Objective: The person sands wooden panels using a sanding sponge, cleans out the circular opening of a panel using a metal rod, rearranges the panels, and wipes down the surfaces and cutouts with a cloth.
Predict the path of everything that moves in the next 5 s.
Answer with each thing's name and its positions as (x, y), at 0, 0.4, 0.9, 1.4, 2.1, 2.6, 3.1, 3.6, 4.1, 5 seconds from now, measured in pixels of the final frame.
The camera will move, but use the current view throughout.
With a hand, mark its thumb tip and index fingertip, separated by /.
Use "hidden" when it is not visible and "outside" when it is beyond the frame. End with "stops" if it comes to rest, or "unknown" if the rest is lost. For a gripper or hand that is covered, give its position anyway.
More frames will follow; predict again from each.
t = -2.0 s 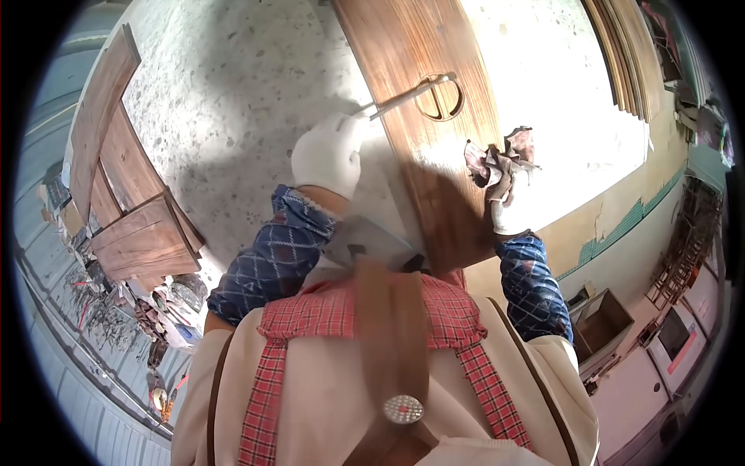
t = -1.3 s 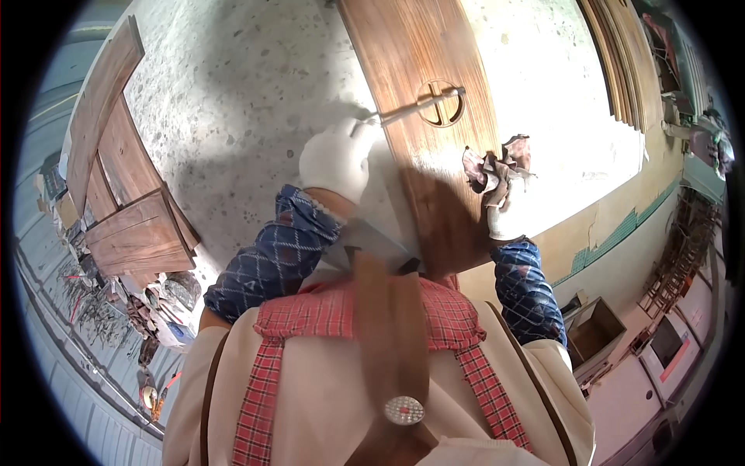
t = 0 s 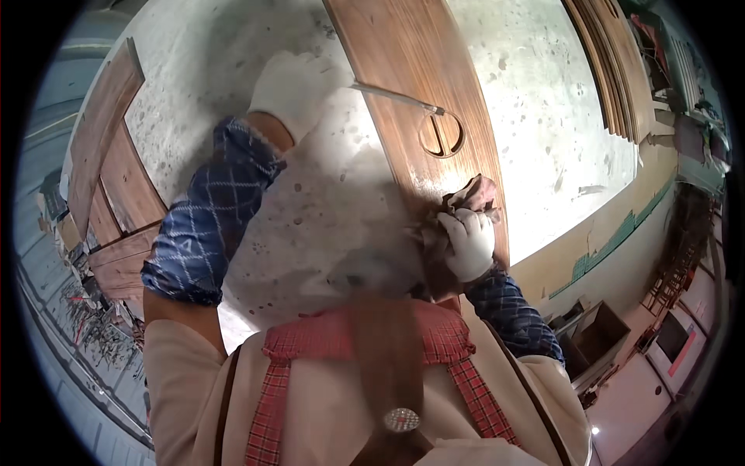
thin metal rod brush: (396, 97) (397, 89) (353, 89) (385, 131) (396, 126) (412, 132) (393, 109) (405, 147) (419, 142) (392, 137)
stained pinkish-brown cloth: (466, 204) (467, 207) (455, 148) (468, 215) (466, 210) (465, 211) (461, 151) (464, 234) (462, 233) (460, 227)
left hand: (325, 90)/(335, 86) (336, 69)/(349, 66) (286, 100)/(298, 90) (320, 165)/(336, 144) (333, 166)/(347, 145) (354, 164)/(374, 141) (333, 149)/(344, 133) (333, 157)/(349, 146) (362, 138)/(374, 126) (331, 177)/(348, 157)
right hand: (450, 234)/(442, 216) (449, 238)/(441, 219) (453, 160)/(452, 136) (461, 235)/(459, 214) (460, 234)/(455, 214) (456, 236)/(454, 214) (462, 158)/(461, 143) (451, 257)/(446, 244) (448, 261)/(445, 243) (449, 252)/(444, 238)

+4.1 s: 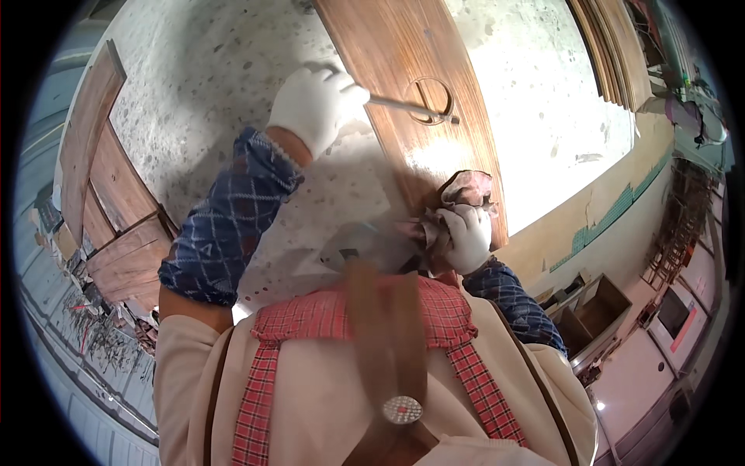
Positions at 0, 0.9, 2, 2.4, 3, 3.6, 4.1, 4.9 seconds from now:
thin metal rod brush: (407, 107) (379, 104) (113, 303) hidden hidden hidden hidden hidden
stained pinkish-brown cloth: (459, 202) (457, 195) (142, 292) (148, 334) (154, 339) stops
gray sanding sponge: (363, 248) (363, 248) (369, 240) (360, 234) (385, 309) (420, 125) (431, 94) outside
left hand: (347, 107)/(360, 94) (319, 149)/(334, 127) (159, 302)/(150, 295) (149, 328)/(156, 337) (371, 345)/(358, 292) (440, 165)/(443, 132) (448, 140)/(452, 119) outside
right hand: (446, 231)/(442, 212) (446, 222)/(440, 206) (364, 271)/(350, 229) (380, 276)/(363, 233) (394, 289)/(377, 266) (471, 195)/(495, 158) (482, 189)/(498, 157) (482, 152)/(496, 119)

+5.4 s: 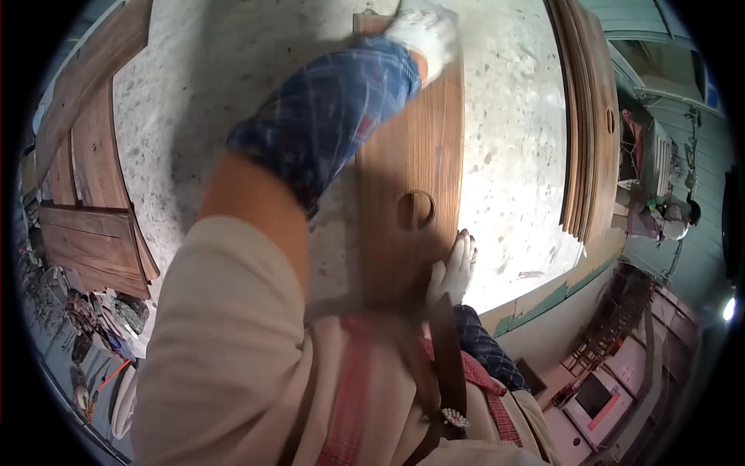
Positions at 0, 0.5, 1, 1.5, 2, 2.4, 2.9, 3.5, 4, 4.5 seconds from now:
gray sanding sponge: (428, 23) (365, 27) (372, 13) (430, 50) (420, 95) (403, 335) (382, 248) (375, 164) (333, 292) (351, 269)
wooden panel with circular cutout: (411, 186) (411, 186) (411, 186) (411, 186) (411, 186) (411, 186) (412, 195) (409, 219) (409, 195) (402, 188)
left hand: (436, 59)/(443, 43) (375, 45)/(380, 27) (406, 56)/(409, 38) (441, 87)/(446, 69) (428, 145)/(439, 120) (402, 360)/(413, 345) (383, 293)/(394, 278) (388, 239)/(402, 220) (332, 322)/(336, 305) (349, 283)/(359, 268)
right hand: (440, 265)/(462, 236) (438, 267)/(461, 237) (439, 263)/(462, 233) (438, 259)/(461, 234) (454, 333)/(465, 316) (448, 327)/(453, 313) (421, 317)/(448, 301) (422, 322)/(444, 307) (420, 318)/(440, 298) (425, 315)/(424, 293)

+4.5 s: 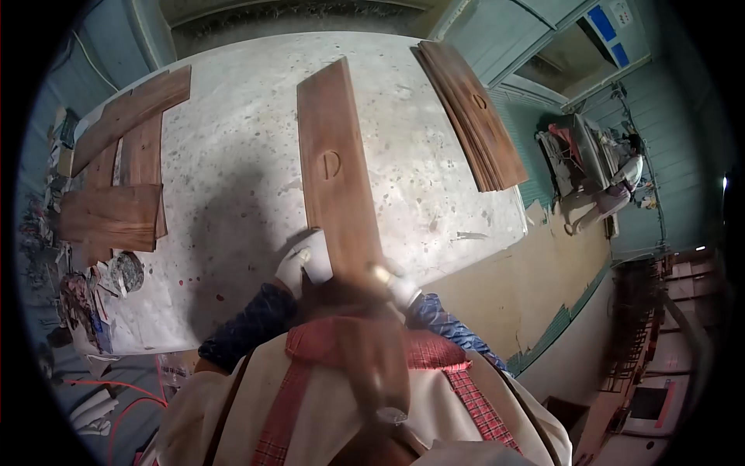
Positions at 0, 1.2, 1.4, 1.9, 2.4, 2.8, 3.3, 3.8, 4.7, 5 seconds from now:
gray sanding sponge: (314, 256) (488, 181) (452, 220) (406, 252) (308, 354) (252, 400) (200, 356) (122, 305) stops
wooden panel with circular cutout: (334, 167) (467, 105) (464, 102) (476, 98) stops
long brown wooden panel: (126, 113) (126, 113) (126, 113) (126, 113) (126, 113) (126, 113) (126, 113) (126, 113) (141, 113) (148, 127)
left hand: (309, 250)/(317, 241) (476, 177)/(472, 170) (435, 220)/(435, 212) (384, 265)/(384, 255) (300, 360)/(299, 350) (263, 399)/(251, 385) (199, 365)/(190, 374) (117, 312)/(102, 318) (105, 249)/(109, 250) (111, 250)/(115, 252)
right hand: (375, 269)/(374, 258) (504, 163)/(509, 153) (500, 167)/(511, 152) (404, 253)/(394, 247) (375, 286)/(369, 279) (320, 315)/(315, 309) (295, 289)/(288, 280) (306, 249)/(302, 239) (210, 81)/(212, 84) (209, 131)/(212, 126)

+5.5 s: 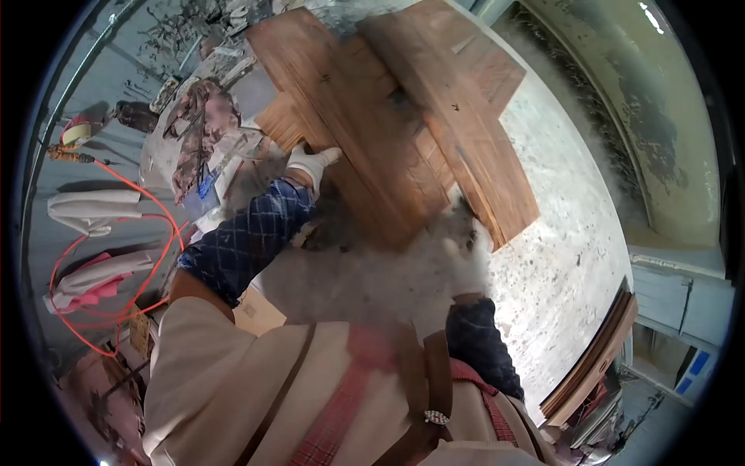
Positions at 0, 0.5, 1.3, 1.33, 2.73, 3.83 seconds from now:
wooden panel with circular cutout: (347, 126) (377, 186) (516, 336) stops
small folded sandpaper piece: hidden hidden hidden hidden (248, 178) (485, 422)
left hand: (337, 147)/(322, 139) (379, 239)/(383, 212) (427, 389)/(436, 376) (423, 388)/(432, 375) (256, 186)/(251, 176) (472, 431)/(477, 421)
right hand: (452, 241)/(472, 220) (453, 278)/(455, 259) (432, 393)/(429, 384) (432, 394)/(429, 384) (415, 358)/(418, 346) (492, 426)/(490, 416)

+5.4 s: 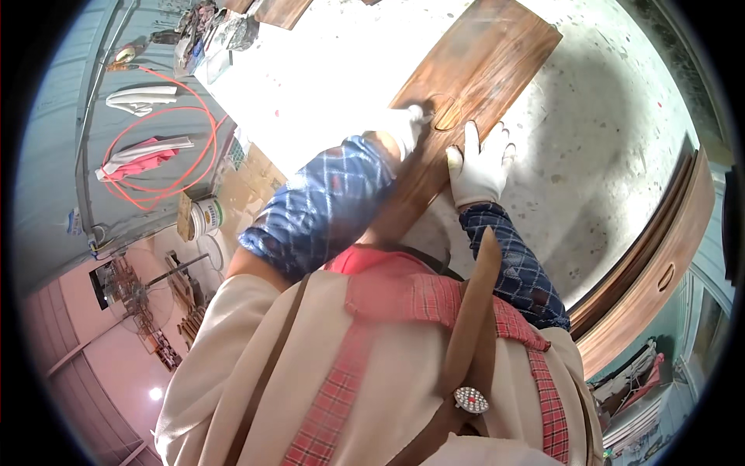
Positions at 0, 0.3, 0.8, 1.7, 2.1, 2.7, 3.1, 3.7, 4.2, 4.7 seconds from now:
wooden panel with circular cutout: (451, 112) (449, 113) (439, 112) (423, 127) (436, 130) (432, 132) (431, 132) (433, 133) (433, 133) hidden
small folded sandpaper piece: (427, 112) (425, 117) (433, 114) (408, 134) (420, 122) (411, 137) (425, 124) (437, 143) (428, 145) (426, 145)
left hand: (422, 122)/(424, 116) (414, 118)/(417, 115) (426, 118)/(429, 116) (411, 144)/(406, 141) (419, 129)/(415, 126) (405, 138)/(409, 134) (415, 129)/(411, 127) (421, 148)/(419, 147) (410, 146)/(413, 151) (415, 145)/(414, 146)
right hand: (450, 151)/(471, 124) (451, 150)/(470, 124) (452, 148)/(470, 124) (454, 121)/(475, 97) (457, 122)/(482, 99) (457, 122)/(480, 98) (459, 121)/(481, 99) (457, 121)/(479, 97) (455, 121)/(472, 95) unknown

